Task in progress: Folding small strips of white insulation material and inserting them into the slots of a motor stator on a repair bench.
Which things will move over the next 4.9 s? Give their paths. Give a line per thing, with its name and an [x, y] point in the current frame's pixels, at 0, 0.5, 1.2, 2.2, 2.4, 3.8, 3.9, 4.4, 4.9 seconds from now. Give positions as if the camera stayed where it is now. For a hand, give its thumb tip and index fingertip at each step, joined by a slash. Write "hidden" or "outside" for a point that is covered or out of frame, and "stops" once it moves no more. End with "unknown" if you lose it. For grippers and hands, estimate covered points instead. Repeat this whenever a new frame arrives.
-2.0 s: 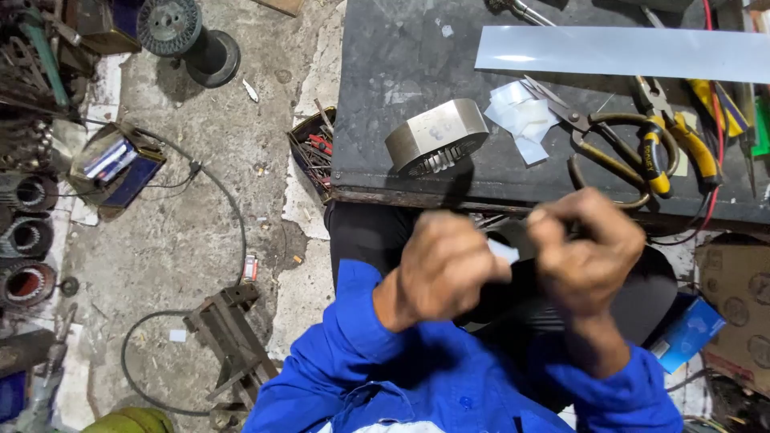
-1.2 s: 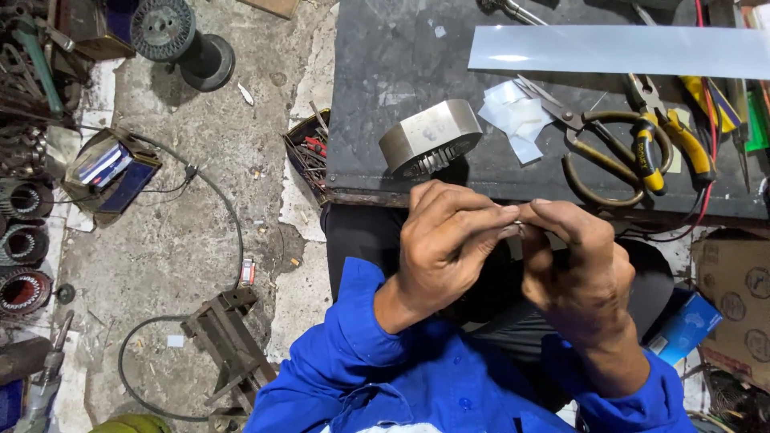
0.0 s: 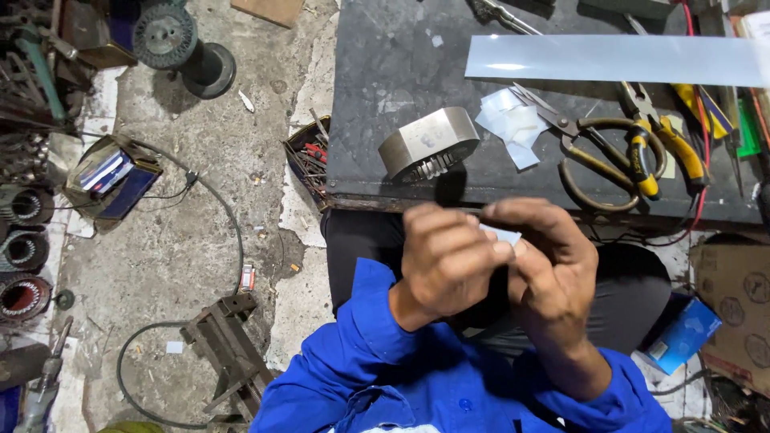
steel motor stator: [428, 144] [428, 144] [428, 144] [428, 144] [428, 144] [445, 118] stops
small white insulation strip: [500, 236] [491, 203] [469, 234] [457, 232] [454, 230] [460, 159] stops
left hand: [497, 242]/[505, 248] [491, 216]/[486, 210] [464, 239]/[450, 234] [456, 234]/[435, 229] [455, 234]/[436, 230] [451, 118]/[431, 102] [453, 119]/[436, 104] [462, 127]/[440, 103] [458, 132]/[437, 101]
right hand: [514, 238]/[498, 216] [480, 214]/[489, 211] [462, 241]/[470, 211] [450, 248]/[457, 215] [448, 242]/[456, 218] [468, 157]/[463, 159] [467, 156]/[462, 159] [470, 158]/[467, 161] [473, 160]/[465, 158]

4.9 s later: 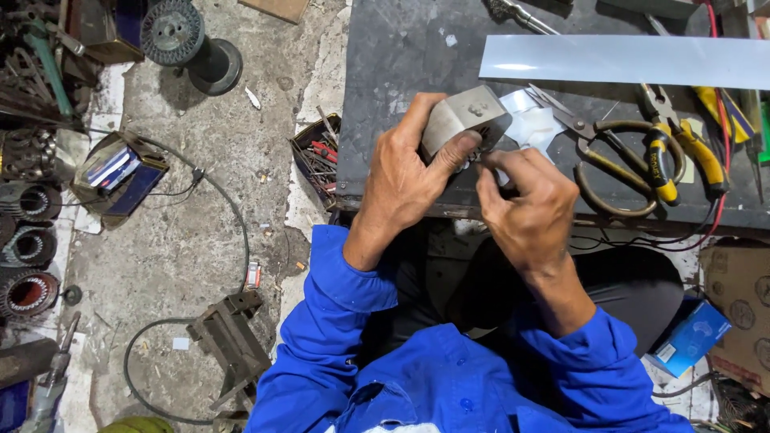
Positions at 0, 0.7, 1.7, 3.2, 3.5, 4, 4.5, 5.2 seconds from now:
steel motor stator: [467, 125] [462, 122] [466, 125] [457, 139] [449, 144] [444, 147] stops
small white insulation strip: [476, 158] [473, 159] [475, 170] [466, 168] [465, 170] hidden hidden hidden
small white insulation strip: hidden hidden hidden hidden hidden [521, 128] [507, 128] [494, 210]
left hand: [477, 137]/[453, 104] [471, 132]/[452, 105] [480, 138]/[456, 99] [453, 160]/[447, 116] [437, 172]/[430, 128] [438, 187]/[432, 109] [437, 186]/[428, 100] [451, 239]/[417, 201]
right hand: [487, 164]/[479, 161] [480, 159]/[474, 163] [477, 186]/[477, 183] [479, 171]/[479, 180] [480, 171]/[477, 178] [511, 150]/[537, 109] [508, 140]/[513, 114] [515, 213]/[513, 211]

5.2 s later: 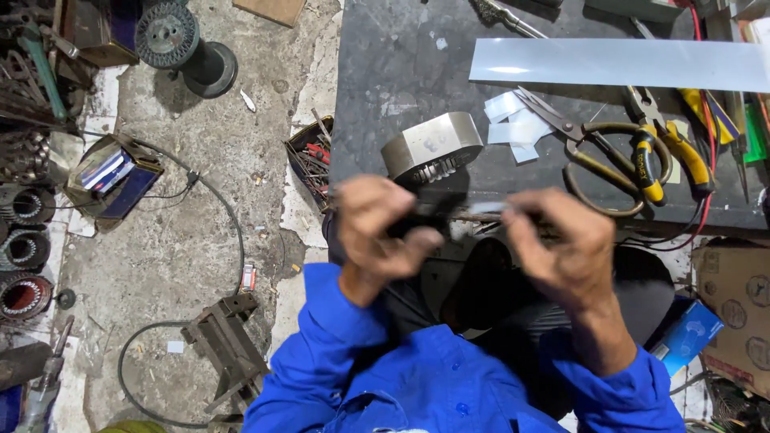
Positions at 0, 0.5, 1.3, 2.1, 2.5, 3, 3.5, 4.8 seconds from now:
small white insulation strip: [486, 209] [479, 240] [484, 233] [485, 233] [484, 233] [501, 241] [496, 243] [483, 230]
left hand: [442, 238]/[408, 200] [474, 238]/[478, 227] [479, 224]/[489, 220] [490, 222]/[494, 220] [486, 222]/[489, 219] [495, 231]/[498, 233] [502, 246]/[495, 237] [499, 219]/[502, 214]
right hand: [506, 212]/[504, 210] [491, 243]/[479, 239] [490, 237]/[489, 227] [493, 236]/[496, 236] [490, 245]/[487, 231] [506, 235]/[503, 236] [504, 242]/[506, 243] [510, 227]/[500, 229]

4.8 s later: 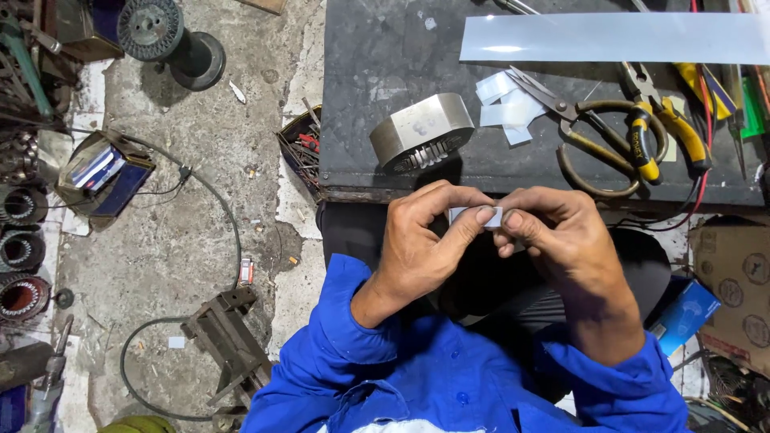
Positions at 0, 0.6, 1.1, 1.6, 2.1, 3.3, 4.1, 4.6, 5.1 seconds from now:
small white insulation strip: [475, 216] [480, 217] [485, 218] [493, 214] [491, 215] [423, 198] [458, 211] [457, 211] [463, 210]
yellow-handled pliers: [653, 115] [653, 115] [653, 115] [653, 115] [653, 115] [672, 117] [557, 226] [549, 232] [550, 228]
left hand: [491, 205]/[493, 200] [486, 208]/[491, 205] [486, 200]/[491, 200] [494, 204]/[494, 198] [510, 227]/[511, 201] [442, 195]/[450, 194] [479, 216]/[486, 215] [479, 217]/[478, 213] [485, 221]/[486, 221]
right hand: [503, 213]/[493, 216] [493, 224]/[492, 212] [494, 224]/[491, 218] [504, 220]/[500, 211] [512, 218]/[517, 219] [657, 134]/[695, 97] [579, 219]/[549, 189] [560, 233]/[541, 217] [566, 227]/[543, 208]

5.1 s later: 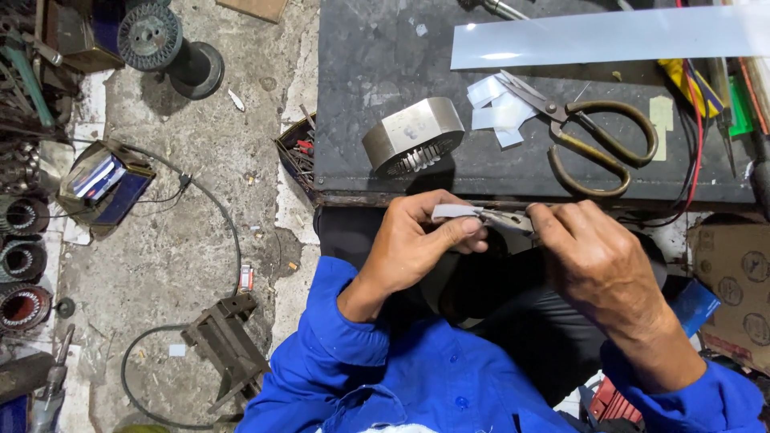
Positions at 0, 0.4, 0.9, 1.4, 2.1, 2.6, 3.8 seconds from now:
small white insulation strip: [455, 212] [455, 213] [463, 208] [463, 209] [459, 200] [458, 197] [509, 232]
yellow-handled pliers: [539, 227] [535, 231] [540, 229] [531, 236] [512, 235] [496, 245] [584, 226]
left hand: [476, 222]/[478, 222] [477, 223]/[471, 225] [477, 222]/[475, 224] [474, 219]/[470, 221] [467, 201]/[471, 210] [471, 201]/[479, 200] [520, 246]/[516, 231]
right hand: [557, 226]/[533, 208] [555, 230]/[532, 216] [561, 226]/[536, 214] [548, 241]/[523, 218] [517, 245]/[502, 212] [480, 248]/[479, 228] [528, 230]/[550, 213]

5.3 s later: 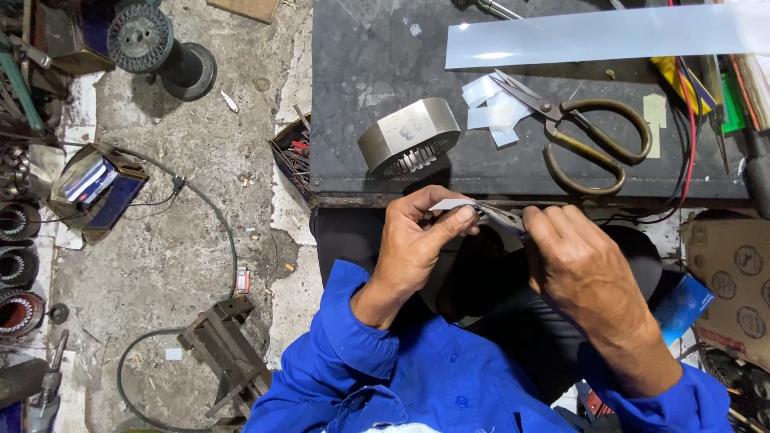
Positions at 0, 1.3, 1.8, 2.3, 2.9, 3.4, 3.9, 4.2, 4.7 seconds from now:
small white insulation strip: [452, 204] [465, 210] [469, 211] [462, 195] [458, 198] [442, 191] [475, 205] [491, 223] [485, 209]
yellow-handled pliers: [529, 232] [532, 234] [528, 239] [509, 238] [494, 245] [614, 165] [639, 113] stops
left hand: [471, 212]/[472, 208] [474, 226]/[481, 219] [480, 221]/[465, 225] [469, 198]/[471, 214] [472, 201]/[483, 201] [453, 197]/[466, 195] [482, 218]/[496, 240] [485, 228]/[480, 224] [474, 216]/[473, 215]
right hand: [542, 237]/[529, 218] [542, 245]/[525, 222] [535, 247]/[520, 226] [513, 245]/[507, 226] [479, 243]/[488, 235] [582, 171]/[612, 148] [518, 229]/[493, 221] [524, 227]/[510, 221] [477, 230]/[483, 215]

